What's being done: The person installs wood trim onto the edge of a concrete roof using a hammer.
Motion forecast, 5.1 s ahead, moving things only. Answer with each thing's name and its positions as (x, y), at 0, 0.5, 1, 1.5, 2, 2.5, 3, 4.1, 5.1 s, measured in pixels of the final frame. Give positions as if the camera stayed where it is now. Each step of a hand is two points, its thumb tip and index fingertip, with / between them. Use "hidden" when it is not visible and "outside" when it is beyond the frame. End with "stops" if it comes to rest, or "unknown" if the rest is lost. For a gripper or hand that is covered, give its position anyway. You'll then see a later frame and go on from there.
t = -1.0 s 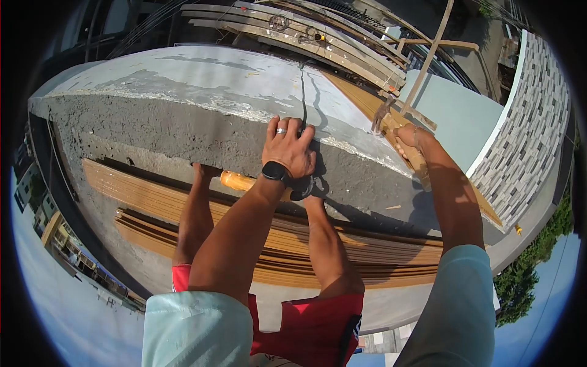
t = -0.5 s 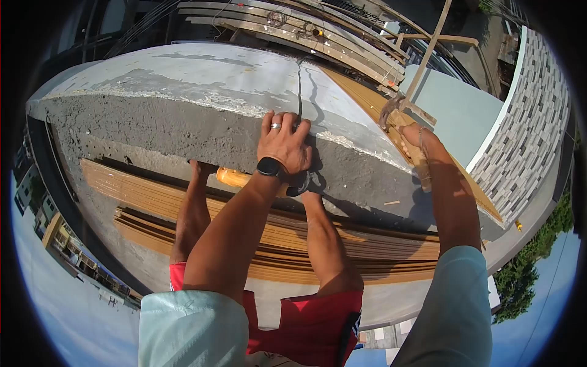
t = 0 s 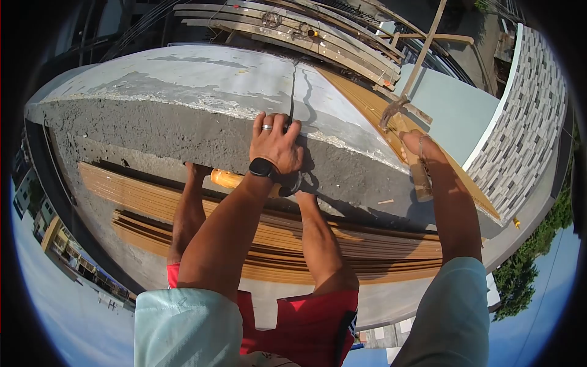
claw hammer with wooden handle: (408, 145) (408, 150) (407, 139) (386, 127) (390, 110) (397, 121) (393, 117) (407, 144) (362, 108)
right hand: (400, 130)/(405, 144) (400, 137)/(409, 147) (398, 129)/(404, 134) (379, 120)/(384, 131) (395, 115)/(391, 104) (392, 115)/(390, 110) (385, 116)/(385, 109) (399, 168)/(412, 152) (350, 109)/(354, 111)

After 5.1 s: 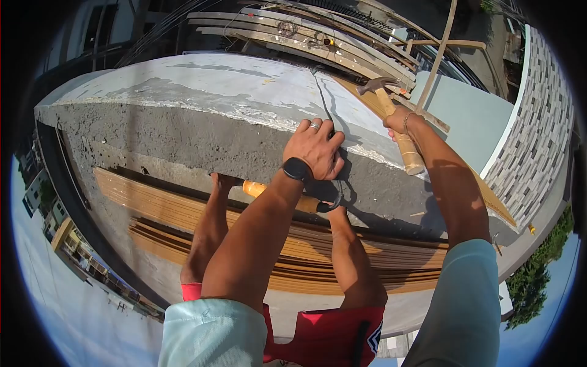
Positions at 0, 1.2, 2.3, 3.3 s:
right hand: (384, 122)/(387, 124) (383, 132)/(388, 137) (387, 126)/(391, 132) (389, 129)/(394, 134)

